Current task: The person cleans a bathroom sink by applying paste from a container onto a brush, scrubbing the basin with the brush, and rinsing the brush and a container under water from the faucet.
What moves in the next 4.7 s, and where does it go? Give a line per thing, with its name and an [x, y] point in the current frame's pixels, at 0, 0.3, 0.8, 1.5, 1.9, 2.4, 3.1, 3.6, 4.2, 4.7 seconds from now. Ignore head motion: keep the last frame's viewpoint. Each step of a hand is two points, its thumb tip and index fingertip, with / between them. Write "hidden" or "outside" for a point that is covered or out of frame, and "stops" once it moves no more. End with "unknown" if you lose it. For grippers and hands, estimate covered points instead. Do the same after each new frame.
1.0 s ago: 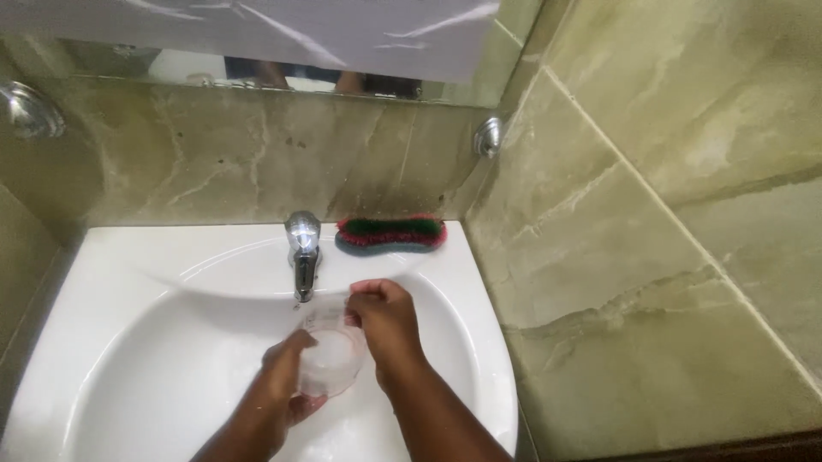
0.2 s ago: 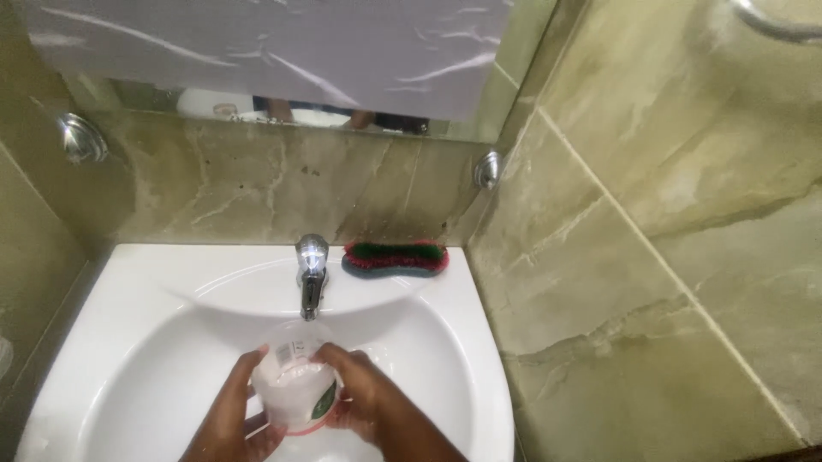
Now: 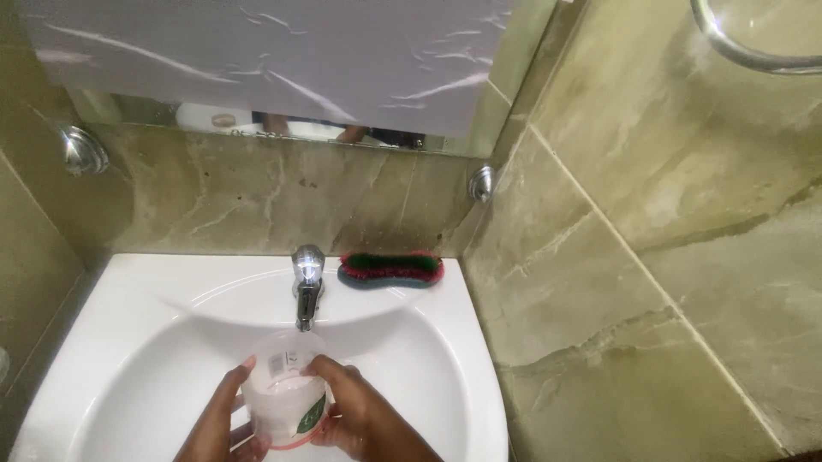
translucent plastic container with green label: [285, 391] [282, 390] [293, 386] [315, 377] [312, 374] [299, 376] [314, 439] [309, 370] [302, 374] [301, 378]
left hand: [250, 367]/[244, 385] [265, 412]/[248, 363] [246, 369]/[242, 395] [278, 373]/[275, 397] [265, 365]/[269, 373] [246, 359]/[246, 372] [268, 337]/[280, 352] [269, 342]/[277, 348] [262, 358]/[264, 389] [271, 361]/[268, 388]
right hand: [312, 362]/[305, 381] [308, 369]/[302, 371] [317, 364]/[318, 379] [344, 357]/[339, 368] [340, 354]/[324, 360] [327, 360]/[316, 367] [344, 456]/[342, 431] [323, 355]/[319, 366] [316, 363]/[310, 373] [316, 363]/[302, 374]

